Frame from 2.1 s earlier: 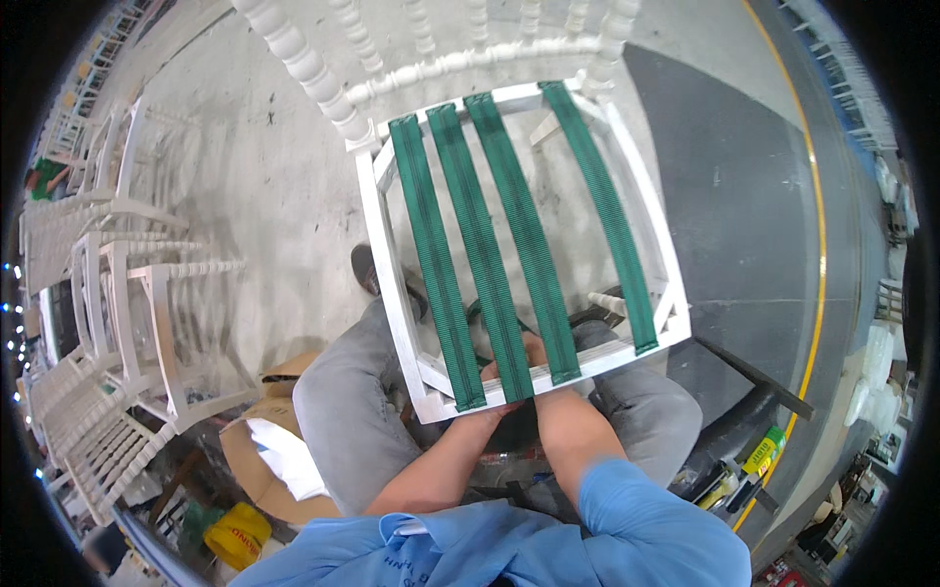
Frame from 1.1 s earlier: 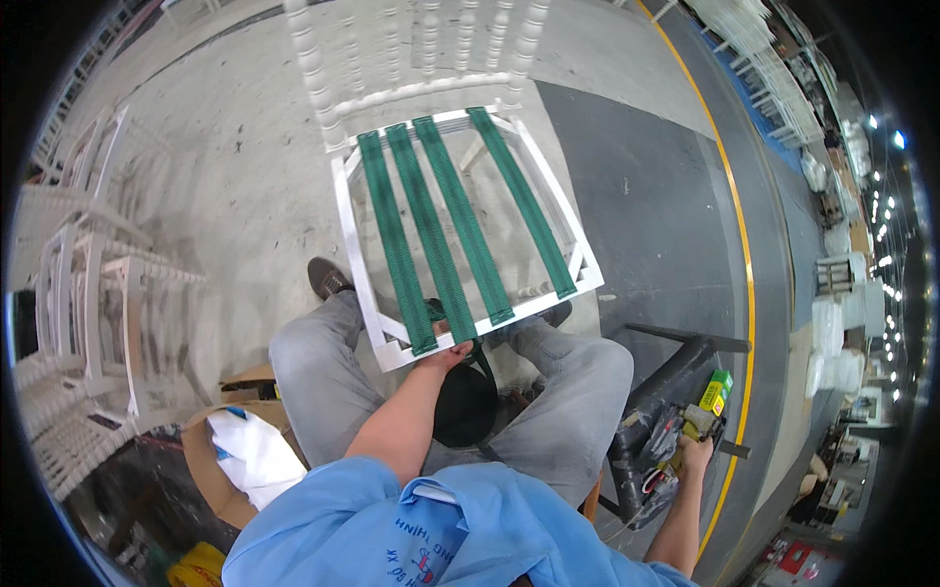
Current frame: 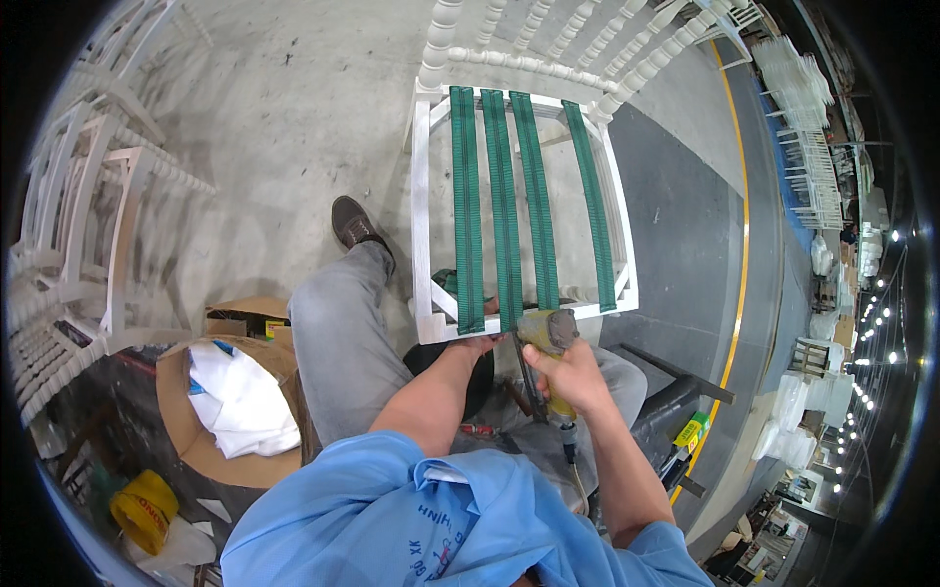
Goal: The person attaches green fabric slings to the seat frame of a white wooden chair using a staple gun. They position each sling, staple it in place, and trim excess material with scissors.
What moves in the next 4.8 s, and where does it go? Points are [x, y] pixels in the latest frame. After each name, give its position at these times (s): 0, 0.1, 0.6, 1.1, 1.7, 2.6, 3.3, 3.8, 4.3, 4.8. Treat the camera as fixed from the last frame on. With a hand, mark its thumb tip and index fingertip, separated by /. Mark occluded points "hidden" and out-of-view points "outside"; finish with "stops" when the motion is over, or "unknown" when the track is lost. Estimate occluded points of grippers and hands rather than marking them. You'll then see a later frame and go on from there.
yellow pneumatic staple gun: [548, 357] [545, 356] [588, 374] [590, 382] [552, 349] [695, 431] [654, 462] stops
red-handled scissors: [628, 491] [628, 491] [628, 491] [628, 491] [628, 491] [628, 491] [623, 494] [655, 486] [550, 335] [569, 339]
green fabric sling: [504, 205] [504, 205] [492, 200] [491, 200] [494, 197] [472, 204] [467, 210] [475, 205] [485, 202] [452, 229]
left hand: [493, 284]/[501, 300] [494, 285]/[501, 300] [498, 329]/[502, 334] [508, 327]/[509, 336] [504, 278]/[511, 292] [495, 337]/[479, 325] [478, 356]/[480, 357] [485, 317]/[493, 321] [487, 317]/[495, 322] [551, 413]/[557, 404]
right hand: [524, 347]/[529, 345] [522, 350]/[528, 348] [567, 355]/[567, 353] [570, 355]/[566, 359] [528, 336]/[532, 340] [693, 415]/[684, 415] [625, 478]/[636, 478] [640, 480]/[659, 468] [551, 347]/[551, 320] [566, 353]/[574, 333]

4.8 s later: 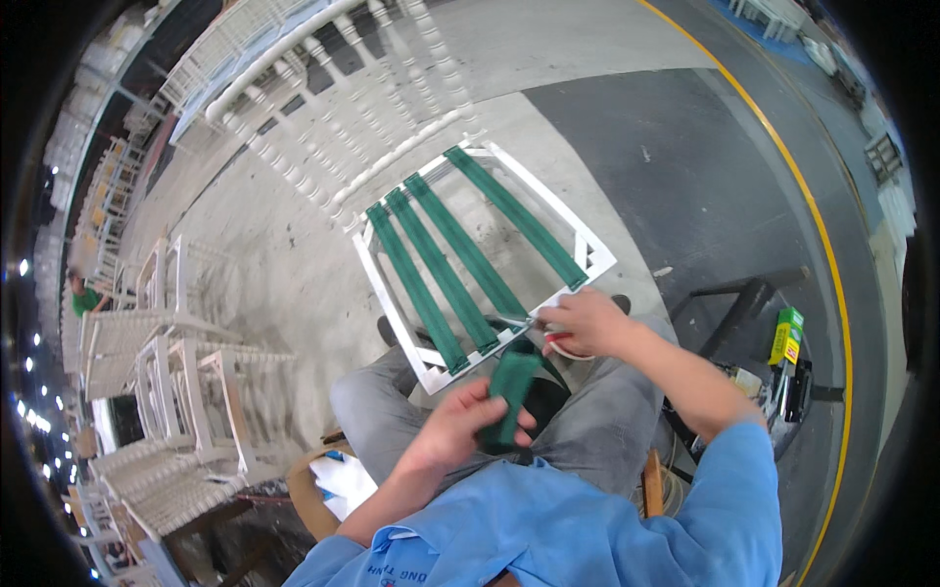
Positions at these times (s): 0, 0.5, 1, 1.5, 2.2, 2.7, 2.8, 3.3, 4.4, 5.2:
yellow pneumatic staple gun: [743, 386] [743, 386] [743, 386] [743, 386] [743, 386] [743, 386] [743, 386] [743, 386] [743, 386] [731, 299]
red-handled scissors: [540, 329] [765, 443] [759, 436] stops
white wooden chair: [473, 257] [478, 258] [453, 281] [459, 287] stops
green fabric sling: [508, 396] [567, 350] [528, 355] [444, 262] [497, 338] [489, 359] [490, 358] [486, 322] [489, 294] [490, 296]
left hand: [500, 403]/[520, 393] [556, 325]/[553, 312] [532, 382]/[529, 371] [412, 213]/[424, 205] [490, 344]/[496, 336] [466, 322]/[472, 328] [468, 322]/[472, 324] [466, 269]/[464, 263] [466, 226]/[450, 199] [469, 222]/[453, 194]
right hand: [554, 341]/[548, 321] [753, 443]/[769, 442] [743, 355]/[755, 341] [501, 329]/[481, 312] [498, 315]/[494, 317] [499, 328]/[495, 314] [497, 325]/[493, 313] [484, 259]/[484, 254] [715, 300]/[718, 298] [713, 276]/[721, 262]

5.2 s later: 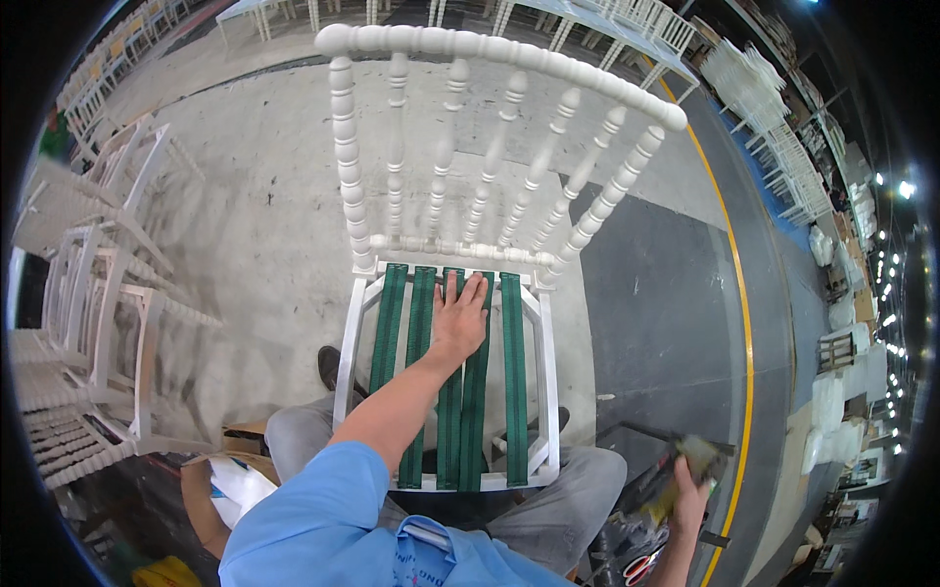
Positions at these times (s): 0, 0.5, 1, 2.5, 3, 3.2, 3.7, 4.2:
yellow pneumatic staple gun: [679, 477] [508, 306] [501, 303] [499, 303] [671, 463] [674, 520] [638, 536] [644, 548]
green fabric sling: [473, 389] [471, 393] [469, 389] [471, 388] [492, 386] [478, 391] [476, 383] [469, 353]
left hand: [485, 310]/[484, 276] [483, 311]/[483, 278] [477, 310]/[467, 290] [475, 308]/[467, 298] [493, 338]/[500, 343] [482, 441]/[491, 447] [468, 473]/[477, 478] [477, 436]/[489, 443]
right hand: [674, 458]/[681, 446] [498, 288]/[501, 294] [493, 285]/[496, 292] [493, 287]/[497, 293] [675, 439]/[669, 437] [684, 502]/[676, 503] [649, 523]/[643, 529] [570, 460]/[565, 462]

